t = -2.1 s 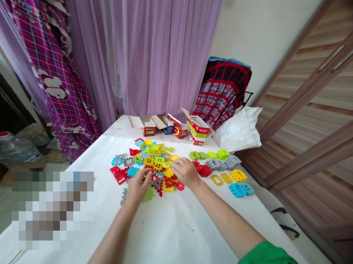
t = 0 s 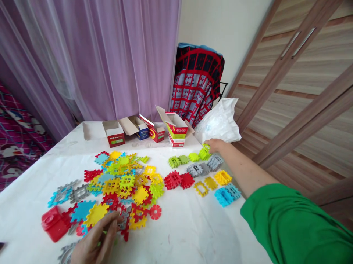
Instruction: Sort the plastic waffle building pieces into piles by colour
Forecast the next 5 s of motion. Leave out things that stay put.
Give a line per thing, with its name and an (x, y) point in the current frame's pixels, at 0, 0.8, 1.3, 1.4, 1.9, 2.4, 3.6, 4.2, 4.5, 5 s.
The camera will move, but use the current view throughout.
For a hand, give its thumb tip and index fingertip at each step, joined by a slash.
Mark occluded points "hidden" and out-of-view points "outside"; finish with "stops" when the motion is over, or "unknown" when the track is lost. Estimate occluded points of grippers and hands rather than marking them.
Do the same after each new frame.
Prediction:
green open-frame waffle piece: (174, 161) (174, 161) (174, 161) (174, 161) (174, 161) (173, 157) (160, 162) stops
lime green waffle piece: hidden hidden hidden hidden hidden hidden (173, 162) (174, 161) (188, 152) (208, 149)
left hand: (117, 229)/(118, 217) (113, 224)/(112, 215) (110, 224)/(111, 214) (111, 223)/(112, 214) (111, 222)/(113, 213) (111, 223)/(113, 214) (110, 222)/(113, 213) (110, 222)/(113, 213) (111, 224)/(113, 213) (115, 222)/(116, 213)

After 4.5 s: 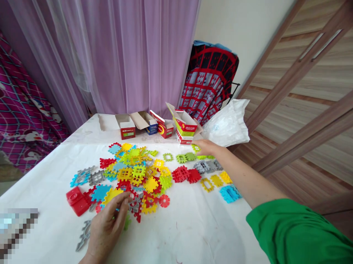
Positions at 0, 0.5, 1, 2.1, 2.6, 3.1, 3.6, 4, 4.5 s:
green open-frame waffle piece: (168, 157) (168, 157) (168, 157) (174, 148) (181, 157) stops
lime green waffle piece: (196, 149) (215, 148) (212, 150) hidden hidden hidden hidden hidden hidden
green window waffle piece: (138, 172) (138, 172) (138, 172) (138, 172) (138, 172) (138, 172) (138, 172) (138, 172) (135, 183)
left hand: (127, 205)/(128, 197) (131, 204)/(131, 196) (130, 203)/(129, 196) (126, 202)/(128, 196) (130, 203)/(131, 197) (129, 202)/(130, 196) (119, 198)/(122, 192) (115, 194)/(117, 188) (119, 193)/(120, 186)
right hand: (198, 155)/(190, 145) (221, 152)/(212, 145) (218, 153)/(207, 146) (175, 156)/(171, 148) (182, 163)/(178, 154) (184, 164)/(175, 156) (183, 163)/(173, 152) (147, 176)/(144, 166) (143, 188)/(127, 171)

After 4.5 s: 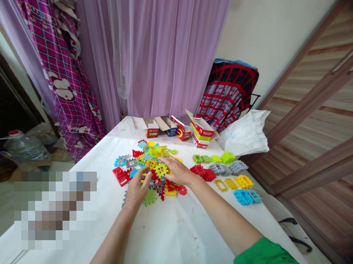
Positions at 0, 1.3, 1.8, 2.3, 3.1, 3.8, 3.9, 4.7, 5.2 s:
green window waffle piece: (161, 169) (214, 152) (231, 152) (230, 154) stops
solid green waffle piece: (150, 197) (150, 197) (150, 197) (150, 197) (150, 197) (150, 197) (150, 197) (164, 186) (173, 180)
left hand: (151, 173)/(150, 169) (160, 178)/(158, 177) unknown
right hand: (166, 174)/(156, 158) (215, 159)/(211, 148) (237, 156)/(230, 148) (237, 154)/(230, 148) (187, 188)/(181, 186) (187, 191)/(182, 189) (187, 191)/(182, 189) (184, 191)/(179, 188) (178, 180)/(174, 175)

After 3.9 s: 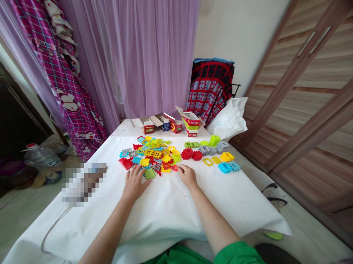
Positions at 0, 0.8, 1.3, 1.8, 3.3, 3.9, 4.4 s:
solid green waffle piece: (149, 174) (160, 166) (166, 160) (166, 163) (198, 141) (205, 143) (205, 143)
left hand: (149, 178)/(146, 170) (158, 171)/(157, 161) (164, 167)/(163, 159) (163, 162)/(160, 167) (156, 163)/(156, 166) (153, 161)/(152, 164) (146, 159)/(146, 161)
right hand: (180, 169)/(176, 168) (177, 169)/(173, 168) (170, 160)/(167, 157) (171, 161)/(167, 160) (201, 146)/(197, 140) (189, 142)/(186, 142) (184, 161)/(181, 161)

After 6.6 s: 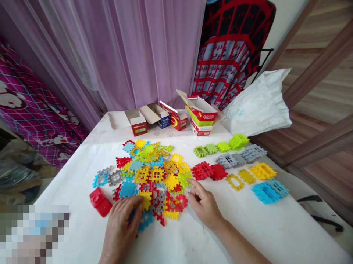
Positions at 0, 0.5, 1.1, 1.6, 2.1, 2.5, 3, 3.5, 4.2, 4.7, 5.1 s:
left hand: (141, 207)/(143, 200) (142, 204)/(142, 198) (142, 200)/(141, 196) (142, 199)/(142, 196) (142, 199)/(143, 195) (141, 199)/(141, 195) (141, 199)/(142, 195) (142, 200)/(143, 197) stops
right hand: (189, 192)/(185, 181) (188, 193)/(183, 183) (187, 194)/(181, 183) (187, 194)/(181, 185) (186, 195)/(181, 187) stops

